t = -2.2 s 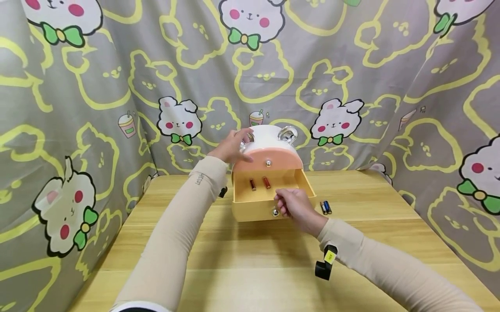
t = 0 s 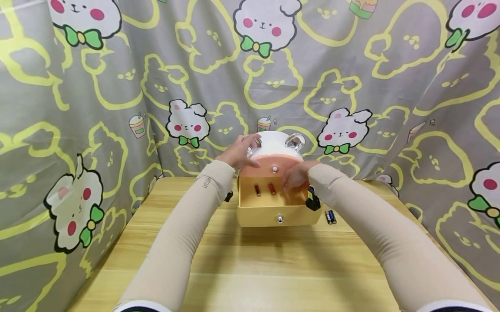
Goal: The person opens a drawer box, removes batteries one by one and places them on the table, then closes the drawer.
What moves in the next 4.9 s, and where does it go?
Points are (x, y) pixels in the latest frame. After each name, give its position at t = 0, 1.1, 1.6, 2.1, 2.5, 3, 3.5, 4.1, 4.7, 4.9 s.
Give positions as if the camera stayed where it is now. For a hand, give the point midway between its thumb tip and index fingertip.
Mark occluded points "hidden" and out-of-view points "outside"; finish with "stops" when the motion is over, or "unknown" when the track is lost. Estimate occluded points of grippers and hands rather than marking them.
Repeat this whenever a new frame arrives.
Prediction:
right hand: (284, 192) (276, 197) (278, 199) (277, 199) (278, 199) (284, 202) (285, 203) (284, 200) (286, 199) (287, 198)

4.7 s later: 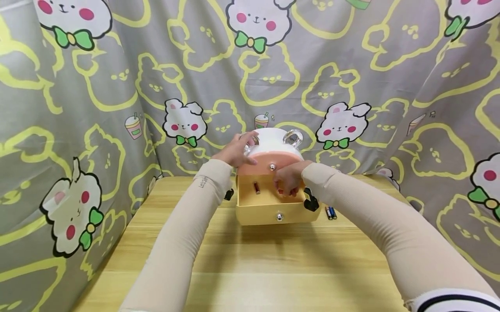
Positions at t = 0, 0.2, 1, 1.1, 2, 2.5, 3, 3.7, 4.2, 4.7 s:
red battery: (280, 190) (280, 188) (279, 184) (279, 183) (287, 180) (290, 178) (295, 176) (305, 175) (312, 174) (318, 175)
right hand: (285, 197) (286, 195) (284, 191) (284, 191) (289, 185) (291, 185) (295, 183) (303, 180) (312, 180) (320, 181)

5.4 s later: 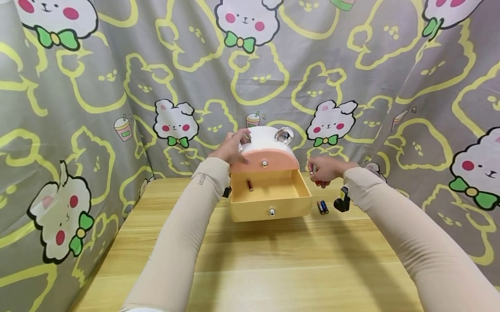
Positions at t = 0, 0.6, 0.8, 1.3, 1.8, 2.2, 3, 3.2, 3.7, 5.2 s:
red battery: (312, 171) (313, 177) (311, 180) (312, 183) (314, 188) (315, 193) (313, 197) (313, 198) (313, 200) (312, 206)
right hand: (314, 177) (314, 183) (312, 185) (312, 189) (314, 193) (314, 197) (314, 203) (314, 203) (314, 205) (312, 213)

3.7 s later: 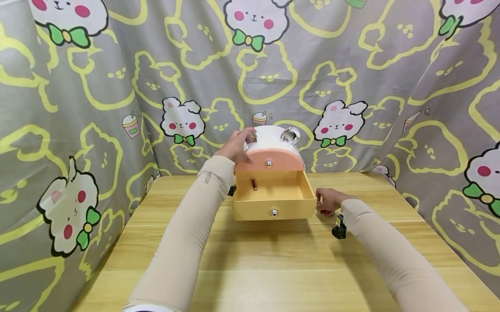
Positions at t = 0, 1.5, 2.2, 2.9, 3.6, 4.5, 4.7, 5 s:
red battery: (319, 202) (318, 208) (318, 209) (318, 210) (320, 215) stops
right hand: (320, 207) (318, 215) (318, 216) (318, 216) (319, 208) (317, 186) (315, 181) (309, 176)

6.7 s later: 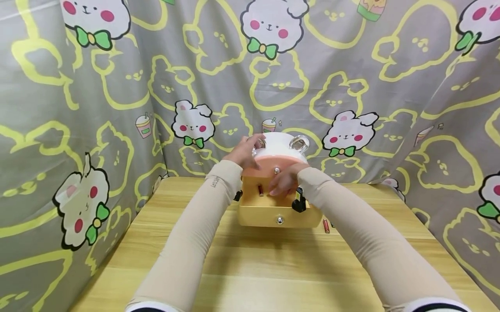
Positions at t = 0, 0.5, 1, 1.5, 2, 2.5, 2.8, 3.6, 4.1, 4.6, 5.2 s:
dark red and black battery: (260, 190) (260, 190) (261, 188) (267, 190) hidden hidden hidden (285, 192) (286, 189) (288, 188) (288, 186)
right hand: (270, 194) (263, 197) (265, 198) (274, 199) (283, 204) (286, 206) (292, 204) (290, 200) (289, 198) (292, 195) (291, 193)

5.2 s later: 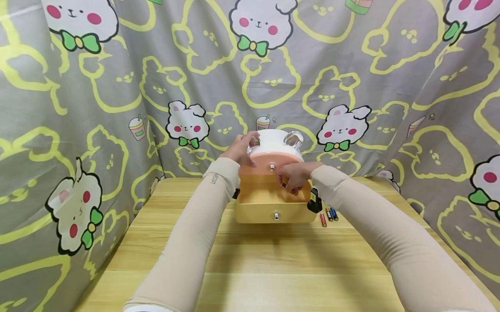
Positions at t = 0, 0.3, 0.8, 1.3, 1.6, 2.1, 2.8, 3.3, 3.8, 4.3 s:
dark red and black battery: (284, 183) (285, 182) (293, 179) (299, 177) (302, 176) (309, 176) (316, 175) (319, 178) (322, 180) (327, 184)
right hand: (286, 189) (287, 189) (294, 185) (299, 182) (303, 181) (309, 181) (317, 180) (320, 183) (322, 185) (328, 189)

